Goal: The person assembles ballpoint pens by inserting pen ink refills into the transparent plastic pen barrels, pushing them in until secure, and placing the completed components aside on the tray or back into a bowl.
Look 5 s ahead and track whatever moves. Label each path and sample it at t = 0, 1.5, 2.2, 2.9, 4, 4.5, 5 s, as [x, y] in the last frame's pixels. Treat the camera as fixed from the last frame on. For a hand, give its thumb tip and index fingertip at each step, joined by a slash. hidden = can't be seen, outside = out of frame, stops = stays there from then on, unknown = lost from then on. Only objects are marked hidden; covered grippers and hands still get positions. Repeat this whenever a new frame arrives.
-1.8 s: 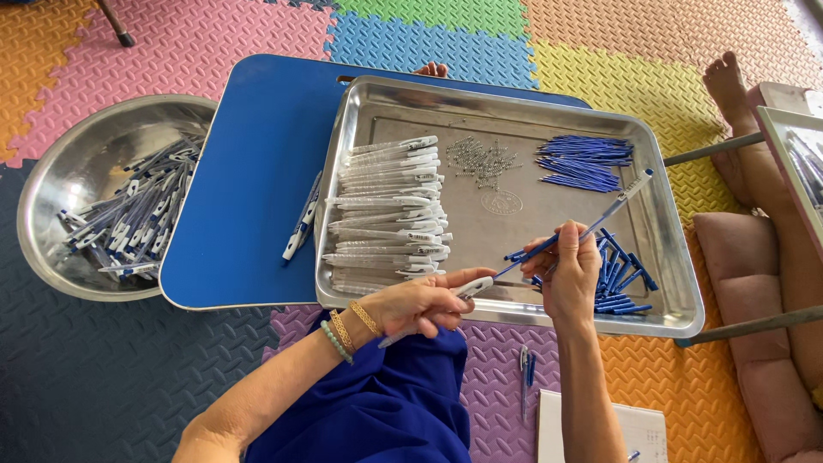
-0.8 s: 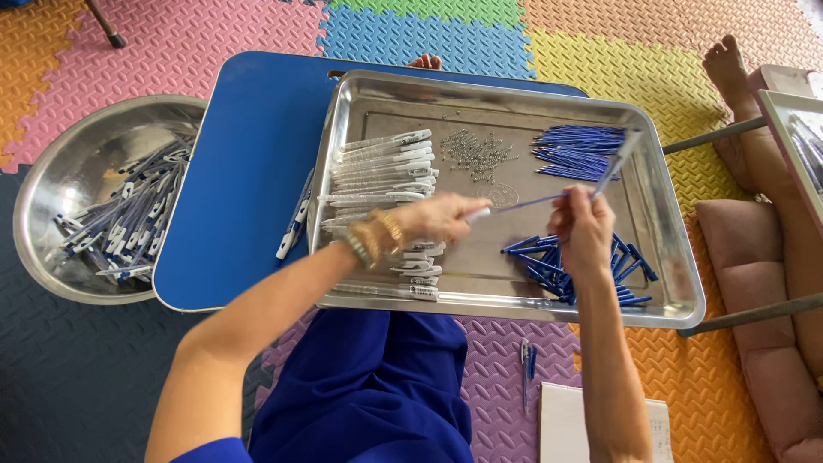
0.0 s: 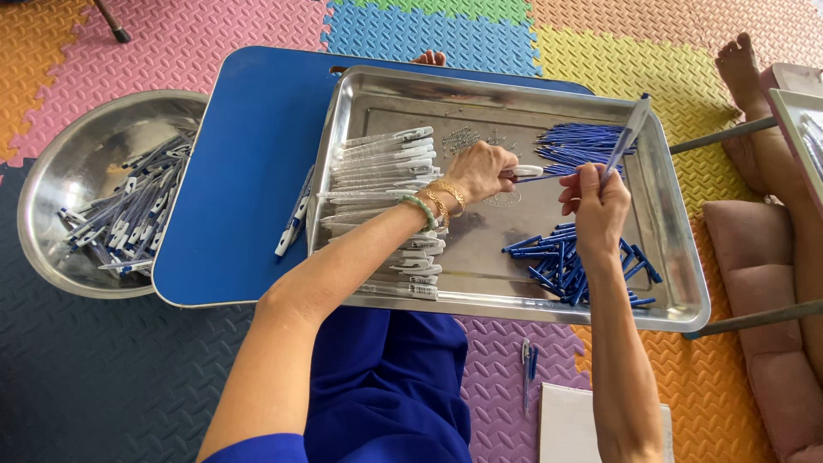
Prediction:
clear pen with white clip and blue button: [622, 144] [670, 166] [600, 234] [509, 260] [512, 275] [506, 275] [485, 346]
clear pen barrel with white clip: [495, 175] [391, 127] stops
thin blue ink refill: [547, 176] [572, 193] stops
clear pen with white clip: [293, 219] [293, 219] [293, 219] [272, 204] [403, 294] stops
left hand: [512, 186]/[509, 181] [397, 125]/[415, 104] [307, 203]/[302, 176] [289, 216]/[283, 201] [418, 292]/[432, 265] [414, 294]/[434, 266] [426, 289]/[435, 263]
right hand: [592, 165]/[576, 170] [639, 187]/[611, 194] [591, 230]/[555, 245] [483, 265]/[462, 273] [463, 262]/[451, 267] [438, 273]/[444, 269] [421, 292]/[423, 293]

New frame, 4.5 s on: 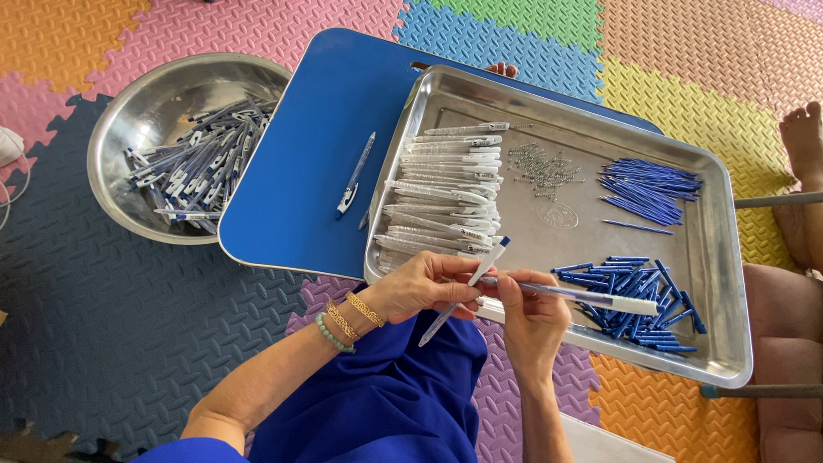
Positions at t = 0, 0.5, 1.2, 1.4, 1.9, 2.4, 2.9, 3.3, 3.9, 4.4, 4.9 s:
clear pen with white clip and blue button: [572, 295] [539, 359] [626, 248] [713, 259] [693, 272] [719, 196] [701, 179] [707, 208] [735, 288] [528, 262] [538, 236]
clear pen with white clip: [463, 293] [459, 295] [480, 303] [473, 305] [472, 296] [502, 207] [511, 153] [464, 131] stops
blue pen plunger: [504, 242] [508, 243] [546, 279] [617, 275] hidden hidden hidden hidden hidden hidden hidden
thin blue ink refill: hidden hidden hidden [560, 285] [554, 271] [623, 217] [638, 227] stops
clear pen with white clip: [358, 174] [358, 174] [358, 174] [358, 174] [358, 174] [358, 174] [358, 174] [358, 174] [358, 174] [345, 171] [428, 295]
left hand: [474, 295]/[495, 272] [481, 293]/[490, 269] [498, 311]/[520, 285] [495, 314]/[517, 290] [497, 303]/[514, 282] [515, 222]/[529, 212] [518, 152]/[524, 156] [462, 130]/[476, 134] [355, 185]/[342, 167] [364, 199]/[360, 185] [438, 283]/[453, 270]
right hand: [503, 279]/[508, 277] [481, 294]/[485, 295] [567, 259]/[537, 276] [668, 266]/[642, 268] [664, 289]/[666, 278] [678, 213]/[663, 212] [673, 198]/[661, 201] [687, 223]/[664, 232] [730, 273]/[679, 278] [491, 275]/[466, 266] [491, 263]/[479, 264]

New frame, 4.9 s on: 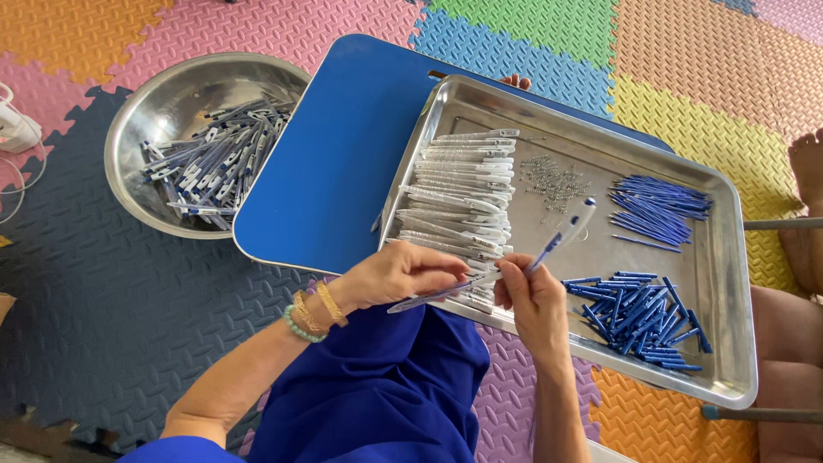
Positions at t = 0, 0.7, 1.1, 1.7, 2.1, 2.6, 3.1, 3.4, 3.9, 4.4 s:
clear pen with white clip and blue button: [556, 239] [577, 309] [572, 307] [566, 324] [603, 289] [658, 239] [697, 280] [604, 232] [681, 226] [648, 202]
clear pen with white clip: [444, 292] [465, 286] [466, 290] [465, 290] [472, 295] [482, 301] [498, 284] [555, 245] [549, 163] [505, 171]
blue pen plunger: hidden [512, 242] [511, 244] [516, 246] [528, 277] [571, 271] hidden hidden hidden hidden
left hand: [454, 281]/[469, 269] [473, 294]/[493, 269] [478, 301]/[491, 268] [481, 289]/[490, 268] [489, 302]/[508, 289] [494, 306]/[513, 284] [507, 296]/[536, 284] [560, 241]/[564, 248] [560, 165]/[555, 168] [508, 178]/[510, 181]
right hand: [507, 264]/[495, 265] [505, 285]/[509, 277] [496, 281]/[505, 276] [493, 284]/[499, 284] [536, 271]/[520, 263] [618, 256]/[594, 269] [685, 299]/[682, 292] [588, 249]/[562, 240] [653, 242]/[646, 244] [644, 227]/[648, 243]

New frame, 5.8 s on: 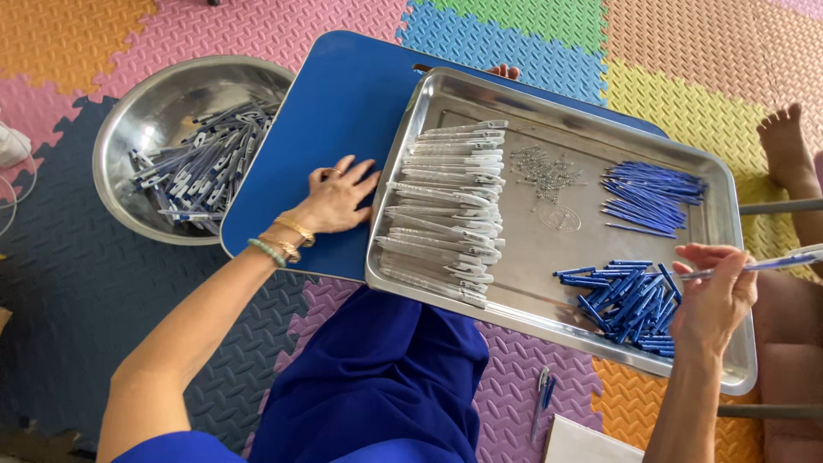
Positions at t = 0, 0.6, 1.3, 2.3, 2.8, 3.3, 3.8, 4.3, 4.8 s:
clear pen with white clip and blue button: [759, 265] [519, 331] [541, 341] [584, 314] [564, 347] [600, 293] [667, 259] [662, 300] [693, 249]
rectangular steel tray: [561, 223] [560, 225] [576, 224] [544, 215] stops
clear pen with white clip: hidden hidden [320, 184] [473, 291] [466, 308] [467, 322] [463, 357] [470, 351] [469, 302]
blue pen plunger: hidden hidden [351, 156] [513, 246] [502, 254] [517, 272] [592, 285] hidden hidden
thin blue ink refill: hidden hidden hidden hidden hidden hidden [543, 307] [546, 296] [599, 267]
left hand: [374, 209]/[380, 175] [384, 210]/[393, 181] [322, 183]/[330, 159] [478, 305]/[499, 270] [481, 317]/[487, 282] [479, 330]/[496, 302] [475, 366]/[507, 322] [485, 357]/[514, 318] [485, 305]/[502, 296]
right hand: [741, 250]/[703, 254] [530, 328]/[526, 309] [532, 323]/[541, 320] [511, 286]/[519, 285] [487, 297]/[503, 304] [548, 287]/[526, 274] [642, 268]/[619, 268] [617, 293]/[604, 283] [645, 252]/[632, 255]

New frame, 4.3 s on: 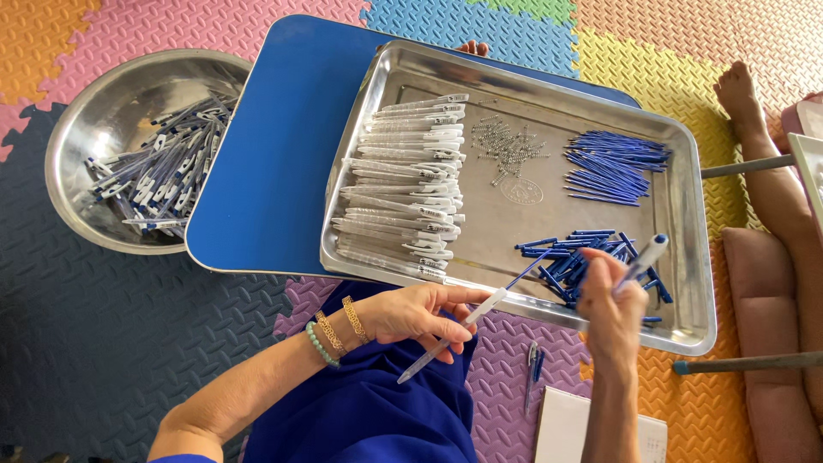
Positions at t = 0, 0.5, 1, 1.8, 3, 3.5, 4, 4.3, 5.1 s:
clear pen with white clip and blue button: [638, 266] [666, 214] [652, 170] [645, 168] [618, 165] [574, 149] [525, 123] [541, 134] [590, 182]
clear pen with white clip: [451, 336] [447, 287] [503, 154] [484, 158] hidden hidden hidden hidden hidden
thin blue ink refill: [525, 273] [576, 239] [587, 197] [577, 194] hidden hidden hidden hidden hidden
bunch of clear and blue pens: hidden hidden hidden hidden hidden [170, 181] [182, 178] [144, 171] [299, 184]
left hand: [468, 339]/[495, 298] [465, 287]/[482, 277] [508, 167]/[503, 175] [484, 175]/[477, 179] [157, 150]/[154, 143] [213, 196]/[159, 172] [191, 195]/[176, 178] [150, 200]/[132, 171] [310, 205]/[288, 170]
right hand: [595, 263]/[582, 254] [620, 221]/[608, 225] [624, 179]/[620, 184] [619, 179]/[613, 183] [595, 163]/[587, 164] [547, 170]/[541, 170] [500, 144]/[496, 144] [513, 153]/[508, 155] [556, 198]/[547, 195]

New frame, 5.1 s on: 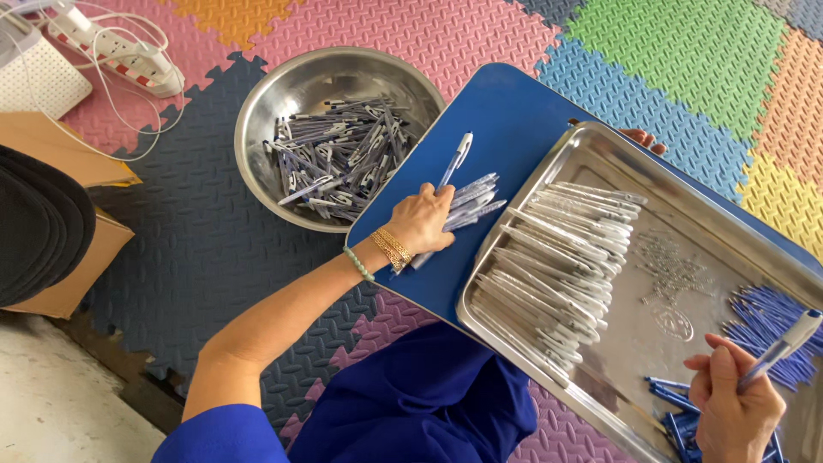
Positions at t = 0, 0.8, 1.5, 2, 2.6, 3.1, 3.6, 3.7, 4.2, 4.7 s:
clear pen with white clip and blue button: [775, 354] outside [717, 448] [713, 440] [733, 390] [777, 359] [708, 360] [712, 348] [806, 413] [753, 330]
bunch of clear and blue pens: [447, 216] [474, 243] stops
clear pen with white clip: [453, 167] [510, 267] [575, 365] [586, 370] [581, 384] [623, 371] [602, 371] [598, 368] [600, 344] [715, 308]
blue pen plunger: hidden hidden [645, 344] [647, 343] [653, 371] [699, 365] hidden hidden hidden hidden
left hand: [452, 240]/[446, 201] [531, 281]/[546, 261] [583, 359]/[607, 352] [587, 372]/[607, 351] [587, 382]/[616, 369] [638, 376]/[662, 360] [622, 376]/[641, 370] [615, 381]/[637, 363] [610, 356]/[634, 340] [723, 323]/[714, 324]
right hand: [722, 350]/[708, 340] [696, 404]/[671, 419] [629, 383]/[641, 382] [632, 383]/[641, 383] [674, 371]/[650, 347] [715, 362]/[681, 355] [682, 365]/[659, 394] [684, 363]/[662, 387] [801, 436]/[786, 444] [718, 341]/[703, 334]

